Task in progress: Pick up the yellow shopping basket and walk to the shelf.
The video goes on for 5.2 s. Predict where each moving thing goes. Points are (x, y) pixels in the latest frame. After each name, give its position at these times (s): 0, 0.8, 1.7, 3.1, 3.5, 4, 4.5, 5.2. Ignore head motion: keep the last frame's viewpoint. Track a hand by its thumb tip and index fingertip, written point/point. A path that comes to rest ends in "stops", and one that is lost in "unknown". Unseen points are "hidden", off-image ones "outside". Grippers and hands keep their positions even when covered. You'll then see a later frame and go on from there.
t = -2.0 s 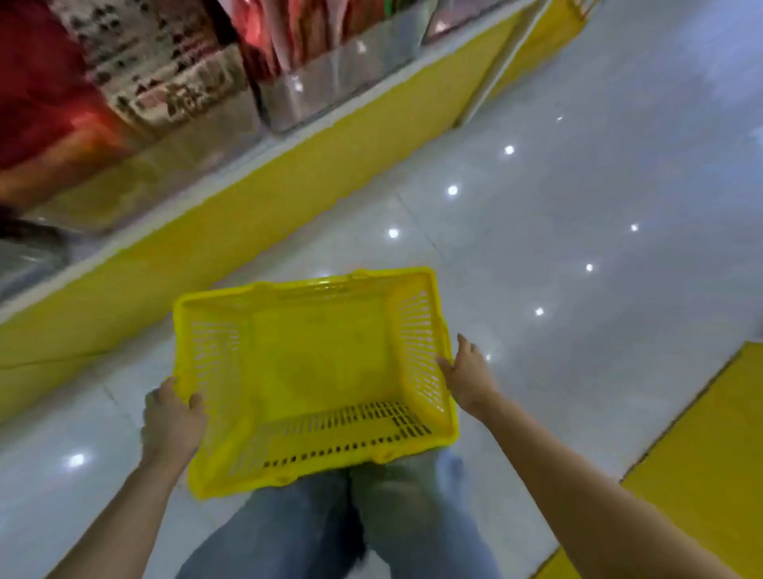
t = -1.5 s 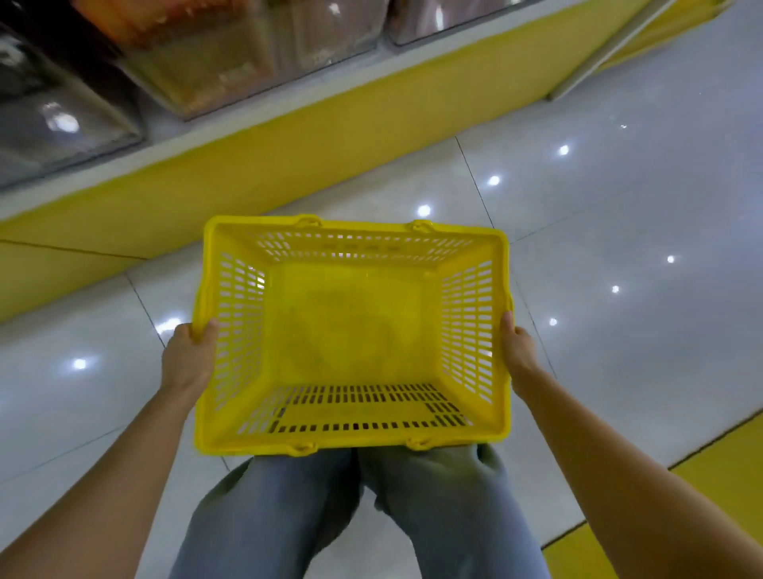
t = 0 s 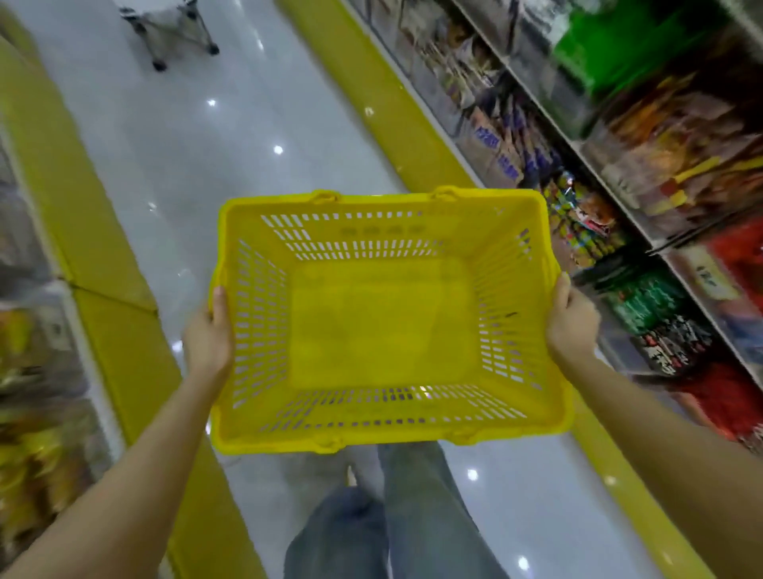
yellow plastic shopping basket: (384, 320) (196, 88) outside outside outside outside outside outside
left hand: (213, 288)/(227, 317) (8, 82)/(40, 119) outside outside outside outside outside outside
right hand: (569, 276)/(559, 315) outside/(314, 24) outside outside outside outside outside outside

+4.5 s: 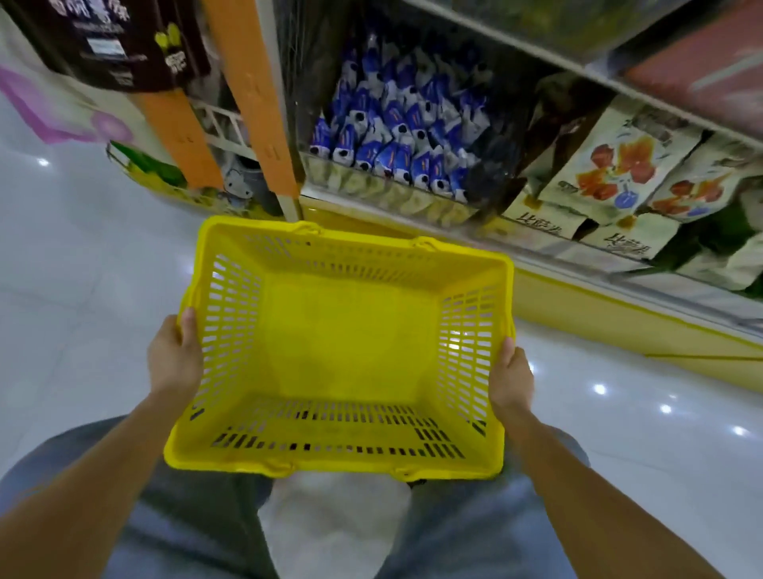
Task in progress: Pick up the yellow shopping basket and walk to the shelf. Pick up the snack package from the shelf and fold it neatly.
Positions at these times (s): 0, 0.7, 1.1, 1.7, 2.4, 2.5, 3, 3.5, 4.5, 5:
blue and white cookie packet: hidden hidden hidden hidden hidden hidden (361, 199) (375, 323) (372, 292) (361, 322)
left hand: (183, 309)/(192, 332) (227, 306)/(227, 319) (231, 302)/(226, 308) (327, 251)/(327, 223) (318, 189)/(318, 155) (318, 189)/(318, 155) (323, 217)/(338, 220) (384, 326)/(377, 312) (358, 291)/(356, 282) (362, 294)/(361, 308)
right hand: (511, 338)/(501, 354) (470, 335)/(467, 343) (468, 337)/(470, 345) (416, 286)/(420, 265) (318, 119)/(322, 120) (323, 117)/(320, 128) (385, 177)/(376, 187) (384, 308)/(378, 306) (384, 301)/(384, 290) (363, 298)/(362, 302)

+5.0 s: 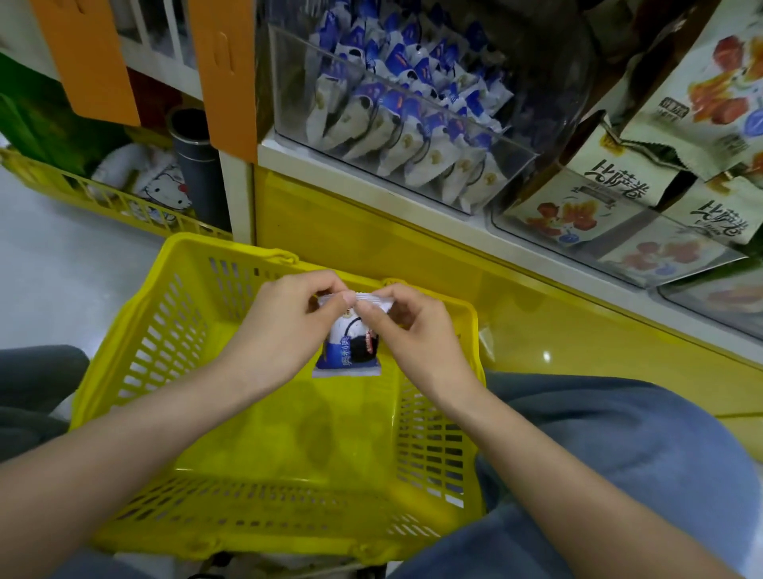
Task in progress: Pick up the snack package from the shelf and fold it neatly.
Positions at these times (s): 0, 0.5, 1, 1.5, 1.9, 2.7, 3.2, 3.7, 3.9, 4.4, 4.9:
blue and white cookie packet: (351, 338) (376, 299) (348, 298) (358, 293) (363, 299) (355, 319) (342, 334) (358, 323) (357, 320) (348, 320) (355, 307)
left hand: (353, 290)/(351, 312) (336, 292)/(328, 269) (371, 290)/(362, 277) (360, 290)/(352, 228) (346, 315)/(353, 254) (355, 299)/(348, 293) (334, 299)/(317, 316) (340, 330)/(340, 315) (342, 318)/(341, 314) (323, 304)/(348, 313) (342, 289)/(348, 283)
right hand: (353, 298)/(353, 304) (396, 263)/(390, 272) (362, 293)/(349, 260) (348, 322)/(342, 299) (361, 324)/(382, 286) (359, 303)/(357, 292) (336, 331)/(338, 301) (359, 320)/(359, 288) (358, 314)/(357, 296) (322, 333)/(347, 285) (360, 306)/(349, 295)

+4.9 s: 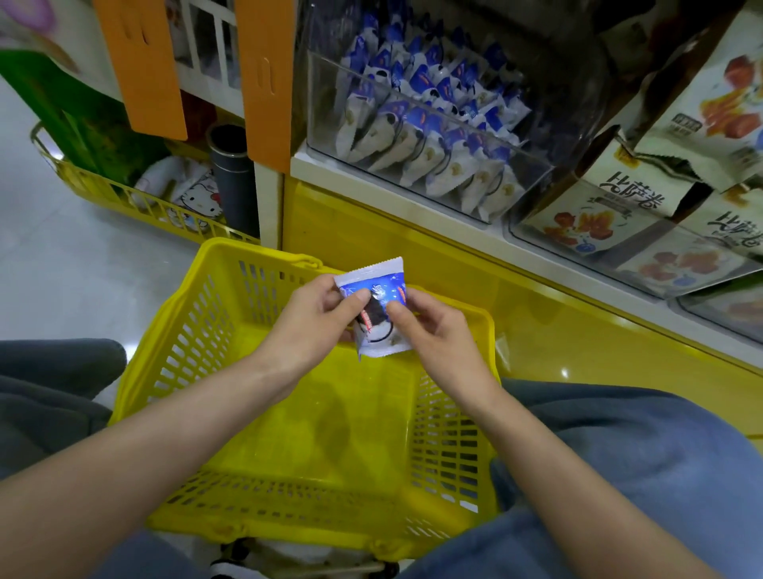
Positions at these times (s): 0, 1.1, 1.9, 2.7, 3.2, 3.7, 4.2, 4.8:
blue and white cookie packet: (377, 308) (322, 119) (346, 175) (424, 185) (458, 86) (343, 63) (333, 107) (331, 113)
blue and white cookie packet: hidden hidden (377, 229) (371, 229) (363, 212) (349, 212) (347, 208) (379, 238)
left hand: (366, 291)/(371, 285) (334, 126)/(323, 114) (347, 169)/(381, 198) (405, 216)/(405, 201) (380, 184)/(377, 194) (347, 190)/(342, 192) (342, 187)/(321, 186) (380, 214)/(372, 209)
right hand: (382, 307)/(372, 296) (350, 78)/(375, 104) (399, 213)/(401, 204) (427, 190)/(424, 190) (465, 105)/(465, 99) (353, 66)/(371, 68) (328, 82)/(362, 107) (391, 203)/(381, 209)

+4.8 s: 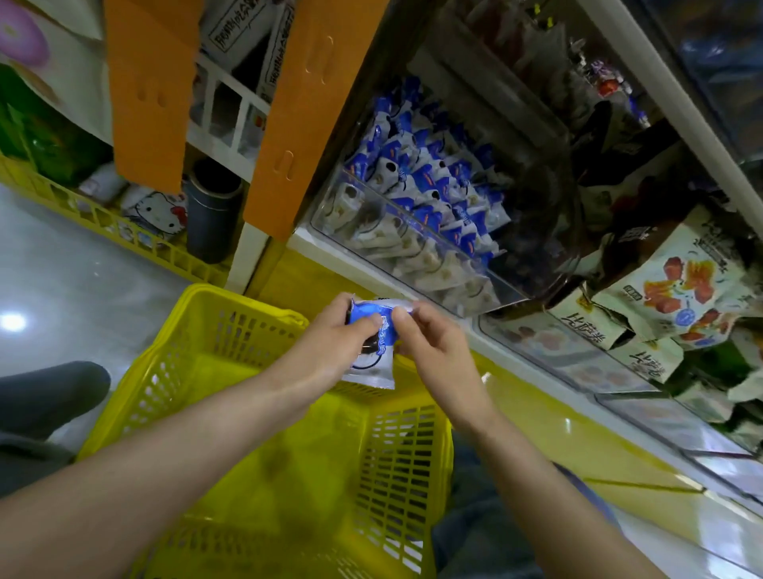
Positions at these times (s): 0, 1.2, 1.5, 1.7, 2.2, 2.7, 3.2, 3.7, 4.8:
blue and white cookie packet: (374, 343) (400, 336) (376, 383) (373, 382) (383, 324) (398, 338) (397, 345) (398, 356) (381, 368)
left hand: (376, 314)/(373, 315) (377, 327)/(379, 329) (385, 347)/(384, 360) (382, 338)/(379, 357) (373, 298)/(388, 332) (394, 330)/(408, 319) (378, 347)/(404, 316) (390, 363)/(411, 328) (386, 348)/(375, 338)
right hand: (391, 312)/(381, 318) (411, 360)/(409, 352) (389, 363)/(390, 347) (387, 349)/(388, 356) (397, 352)/(395, 349) (414, 344)/(413, 327) (404, 342)/(398, 333) (413, 341)/(407, 344) (375, 363)/(391, 354)

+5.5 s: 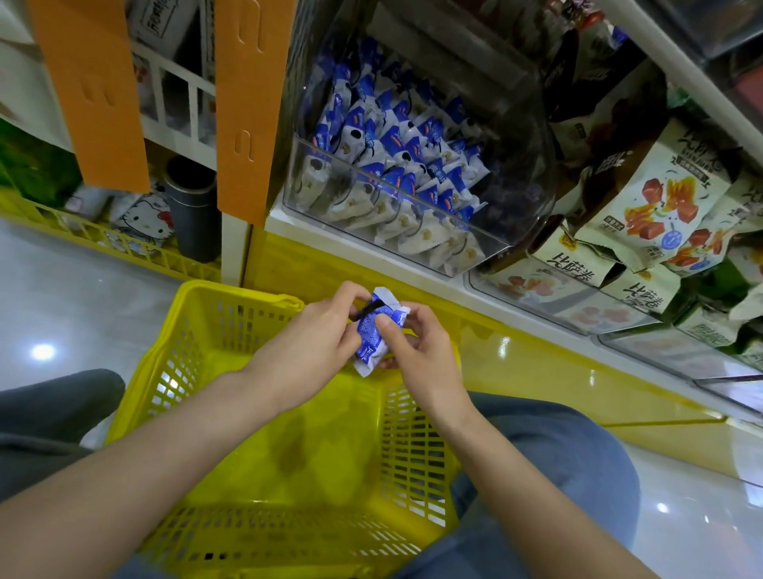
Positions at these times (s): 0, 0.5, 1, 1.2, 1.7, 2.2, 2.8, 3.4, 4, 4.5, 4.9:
blue and white cookie packet: (377, 330) (369, 309) (345, 259) (332, 247) (328, 246) (332, 228) (366, 273) (376, 128) (330, 173) (335, 190) (335, 190)
blue and white cookie packet: hidden hidden hidden hidden hidden (411, 220) (359, 332) (324, 268) (325, 262) (362, 301) (359, 333)
left hand: (358, 321)/(371, 298) (366, 282)/(381, 280) (356, 254)/(366, 258) (343, 242)/(353, 244) (328, 235)/(334, 238) (327, 220)/(343, 225) (388, 271)/(406, 270) (329, 252)/(326, 244) (330, 245)/(327, 239) (357, 284)/(365, 268) (361, 289)/(353, 306)
right hand: (375, 317)/(380, 308) (355, 333)/(373, 289) (373, 242)/(380, 218) (400, 135)/(395, 125) (381, 138)/(373, 147) (448, 171)/(444, 172) (379, 238)/(361, 254) (382, 127)/(397, 128) (323, 141)/(339, 168) (373, 276)/(372, 278) (365, 309)/(367, 303)

